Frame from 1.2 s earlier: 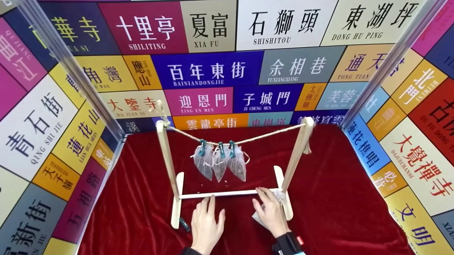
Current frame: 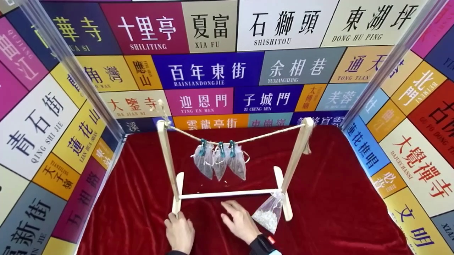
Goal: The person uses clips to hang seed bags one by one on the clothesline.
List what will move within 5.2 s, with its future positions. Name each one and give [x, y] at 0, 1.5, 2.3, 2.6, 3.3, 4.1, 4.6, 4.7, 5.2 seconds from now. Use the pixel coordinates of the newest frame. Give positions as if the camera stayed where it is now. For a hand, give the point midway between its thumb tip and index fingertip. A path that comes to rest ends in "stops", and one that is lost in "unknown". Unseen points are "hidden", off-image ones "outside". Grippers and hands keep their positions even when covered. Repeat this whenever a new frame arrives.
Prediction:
teal clip: hidden hidden [230, 209] [229, 209] [225, 207] [225, 216] [227, 216] [228, 214] [232, 194]
white mesh seed bag: [268, 214] [268, 214] [268, 214] [268, 214] [268, 214] [267, 214] [266, 213] [267, 213] [269, 201]
left hand: [189, 214] [204, 207] [232, 204] [232, 202] [232, 201] [232, 203] [232, 203] [233, 202] [237, 187]
right hand: [226, 205] [230, 202] [233, 209] [233, 208] [254, 197] [283, 195] [280, 195] [279, 196] [275, 193]

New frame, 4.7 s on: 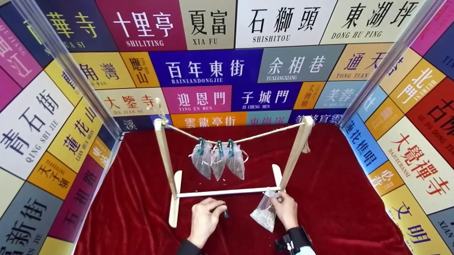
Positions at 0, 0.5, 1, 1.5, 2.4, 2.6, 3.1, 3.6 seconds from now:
teal clip: [226, 213] [231, 194] [241, 162] [245, 140] [247, 143] [247, 143] [248, 139] [248, 145]
white mesh seed bag: [265, 212] [268, 200] [265, 179] [259, 162] [255, 157] [254, 157] [253, 159] [252, 160]
left hand: [231, 200] [235, 186] [245, 156] [250, 130] [251, 129] [252, 129] [254, 133] [249, 138]
right hand: [277, 194] [274, 191] [276, 167] [271, 147] [265, 140] [263, 139] stops

